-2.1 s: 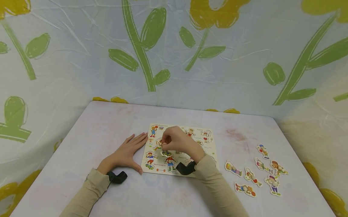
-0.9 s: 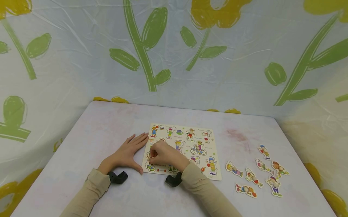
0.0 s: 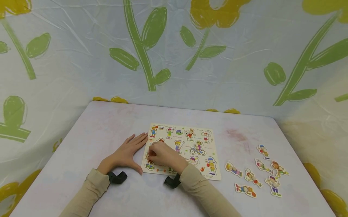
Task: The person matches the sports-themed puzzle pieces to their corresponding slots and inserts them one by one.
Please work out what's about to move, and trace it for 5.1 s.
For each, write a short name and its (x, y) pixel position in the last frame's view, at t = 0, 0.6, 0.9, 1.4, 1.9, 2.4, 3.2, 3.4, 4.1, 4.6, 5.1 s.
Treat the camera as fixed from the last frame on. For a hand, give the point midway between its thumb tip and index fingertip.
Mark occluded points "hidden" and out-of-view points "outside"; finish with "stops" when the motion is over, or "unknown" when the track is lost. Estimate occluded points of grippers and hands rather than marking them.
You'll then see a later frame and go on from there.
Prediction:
blond golfer puzzle piece: (233, 169) (233, 169) (233, 169) (233, 169) (233, 169) (233, 169) (234, 169) (234, 168) (232, 164) (226, 160) (216, 158)
right hand: (154, 158) (159, 154) (169, 154) (193, 151) (218, 148) (236, 152) (238, 170) (238, 169) (235, 165) (230, 161) (221, 158)

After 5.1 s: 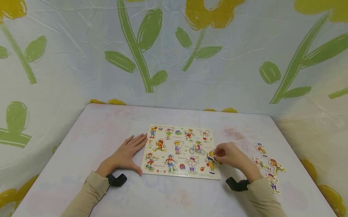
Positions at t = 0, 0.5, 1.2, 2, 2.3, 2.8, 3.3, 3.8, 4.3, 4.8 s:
blond golfer puzzle piece: (215, 157) (204, 158) (189, 159) (180, 151) (179, 150) (178, 148) stops
right hand: (220, 158) (209, 158) (195, 158) (186, 154) (185, 152) (183, 148) (182, 147) (183, 148) (194, 150) (217, 149)

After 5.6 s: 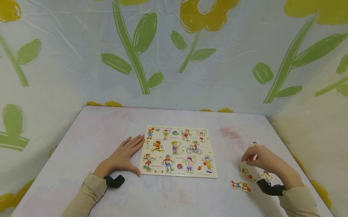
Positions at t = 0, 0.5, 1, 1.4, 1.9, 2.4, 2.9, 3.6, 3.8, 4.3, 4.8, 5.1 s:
tennis girl puzzle piece: (247, 174) (247, 174) (247, 173) (246, 173) (244, 170) (239, 166) (232, 162) (220, 157) (217, 155) (208, 152) (199, 149) (194, 147)
right hand: (249, 163) (254, 174) (254, 175) (253, 175) (251, 172) (245, 168) (237, 163) (224, 157) (221, 156) (213, 153) (204, 151) (199, 148)

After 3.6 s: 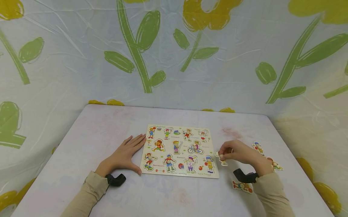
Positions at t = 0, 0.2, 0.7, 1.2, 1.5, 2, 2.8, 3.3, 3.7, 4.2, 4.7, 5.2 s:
tennis girl puzzle piece: (222, 158) (218, 156) (209, 152) (200, 149) (196, 147) (196, 144) (202, 136) stops
right hand: (226, 157) (223, 156) (214, 153) (205, 151) (201, 148) (201, 145) (207, 134) (209, 133) (209, 135) (209, 135) (214, 133) (235, 140)

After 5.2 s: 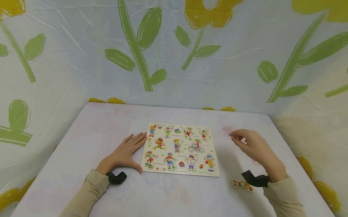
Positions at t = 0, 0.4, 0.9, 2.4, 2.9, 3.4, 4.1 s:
basketball player puzzle piece: (243, 185) (243, 185) (243, 185) (237, 175) (231, 169) (226, 164) (216, 158)
right hand: (236, 139) (246, 158) (249, 176) (241, 176) (236, 168) (231, 163) (221, 160)

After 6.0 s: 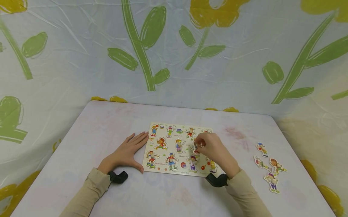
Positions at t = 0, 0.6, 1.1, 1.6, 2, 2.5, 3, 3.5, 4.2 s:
basketball player puzzle piece: (197, 146) (191, 138) (182, 135) (169, 130) (164, 127) (155, 129) stops
right hand: (202, 147) (197, 140) (188, 135) (177, 130) (168, 127) (161, 128) (159, 131) stops

